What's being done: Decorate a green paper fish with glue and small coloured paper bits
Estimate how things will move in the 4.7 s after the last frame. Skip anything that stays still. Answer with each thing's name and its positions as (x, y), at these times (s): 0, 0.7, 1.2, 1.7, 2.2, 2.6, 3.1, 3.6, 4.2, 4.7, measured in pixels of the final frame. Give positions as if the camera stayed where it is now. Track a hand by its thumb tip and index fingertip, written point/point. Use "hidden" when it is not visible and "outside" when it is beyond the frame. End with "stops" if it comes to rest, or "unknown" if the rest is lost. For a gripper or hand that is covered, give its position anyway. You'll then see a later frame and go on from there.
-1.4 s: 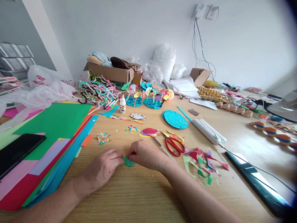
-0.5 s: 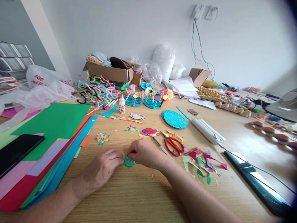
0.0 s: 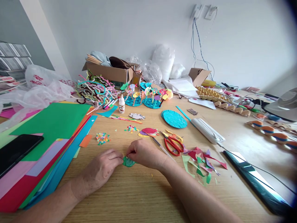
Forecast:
small orange paper bit: hidden hidden hidden hidden hidden (101, 133) (109, 135) (107, 136) stops
left hand: (117, 159)/(126, 165) (103, 139)/(107, 139) (96, 135)/(93, 139) (96, 137)/(94, 140) (97, 133)/(95, 137) (103, 134)/(98, 137) (112, 135)/(109, 140) (107, 134)/(105, 139) (106, 135)/(103, 140) (102, 136)/(101, 140)
right hand: (131, 156)/(126, 159) (134, 139)/(128, 138) (133, 140)/(128, 142) (132, 141)/(127, 144) (132, 142)/(126, 146) (133, 141)/(128, 144) (119, 141)/(115, 140) (111, 138)/(109, 140) (108, 138)/(106, 139) (111, 136)/(108, 138)

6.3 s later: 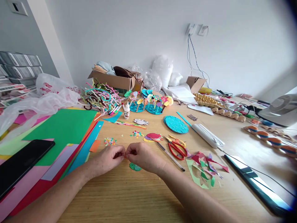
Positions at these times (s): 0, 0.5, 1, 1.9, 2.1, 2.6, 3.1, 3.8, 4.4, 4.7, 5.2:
small orange paper bit: (125, 156) hidden hidden hidden hidden (136, 165) stops
left hand: (121, 156)/(122, 160) (124, 159)/(130, 169) (122, 162)/(132, 172) (121, 164)/(134, 172) (121, 163)/(133, 172) (120, 164)/(133, 171) (123, 163)/(133, 173) (123, 164)/(132, 174) (123, 164)/(132, 174) (123, 164)/(133, 174) (119, 158)/(132, 165)
right hand: (129, 156)/(127, 160) (138, 160)/(137, 163) (138, 162)/(138, 165) (139, 163)/(137, 167) (139, 164)/(137, 168) (142, 162)/(138, 165) (138, 166)/(135, 169) (138, 166)/(136, 170) (138, 166)/(136, 170) (139, 165)/(135, 169) (149, 151)/(143, 153)

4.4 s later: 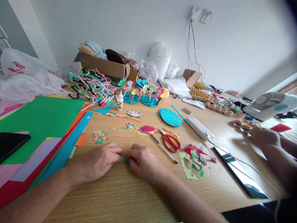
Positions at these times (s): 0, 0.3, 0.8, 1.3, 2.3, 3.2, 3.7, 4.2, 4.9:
left hand: (114, 158)/(124, 168) (114, 158)/(125, 168) (110, 152)/(123, 159) (96, 131)/(96, 137) (100, 139)/(101, 142) (98, 135)/(94, 136) (102, 140)/(104, 142) (100, 138)/(105, 141) (101, 138)/(102, 141)
right hand: (130, 160)/(128, 164) (131, 159)/(127, 162) (142, 145)/(136, 147) (146, 145)/(141, 145) (142, 151)/(137, 154) (141, 152)/(135, 156) stops

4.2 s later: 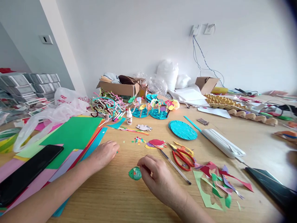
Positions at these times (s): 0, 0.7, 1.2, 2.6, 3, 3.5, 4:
left hand: (112, 151)/(116, 154) (112, 150)/(113, 154) (113, 152)/(115, 155) (135, 166)/(132, 169) (126, 166)/(127, 171) (125, 171)/(130, 180) (124, 169)/(129, 177)
right hand: (143, 168)/(138, 172) (143, 167)/(138, 170) (143, 168)/(137, 171) (138, 169)/(137, 172) (139, 174)/(137, 178) (140, 174)/(138, 180) (138, 170)/(135, 176)

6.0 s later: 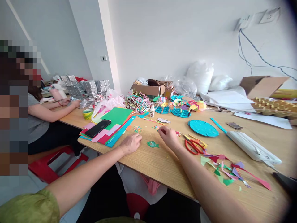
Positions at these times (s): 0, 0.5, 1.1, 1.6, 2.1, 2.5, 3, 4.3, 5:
small blue paper bit: hidden hidden hidden hidden (157, 131) (157, 131) (157, 131) (154, 130) (152, 133)
right hand: (160, 131)/(160, 134) (160, 132)/(159, 135) (159, 133)/(159, 135) (158, 131)/(158, 134) (158, 131)/(158, 134) (158, 131)/(158, 134) (157, 131)/(158, 135) (156, 131)/(155, 134) (153, 135)/(153, 136)

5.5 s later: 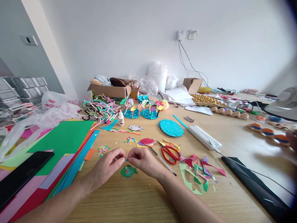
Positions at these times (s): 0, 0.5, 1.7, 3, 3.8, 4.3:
small blue paper bit: (127, 160) (127, 161) (128, 170) hidden hidden hidden
left hand: (125, 158)/(124, 163) (123, 160)/(122, 165) (116, 170)/(124, 178) (114, 173)/(122, 179) stops
right hand: (129, 160)/(129, 163) (129, 162)/(128, 163) (132, 172)/(129, 174) (129, 172)/(129, 176) (129, 171)/(129, 174) (134, 171)/(128, 175)

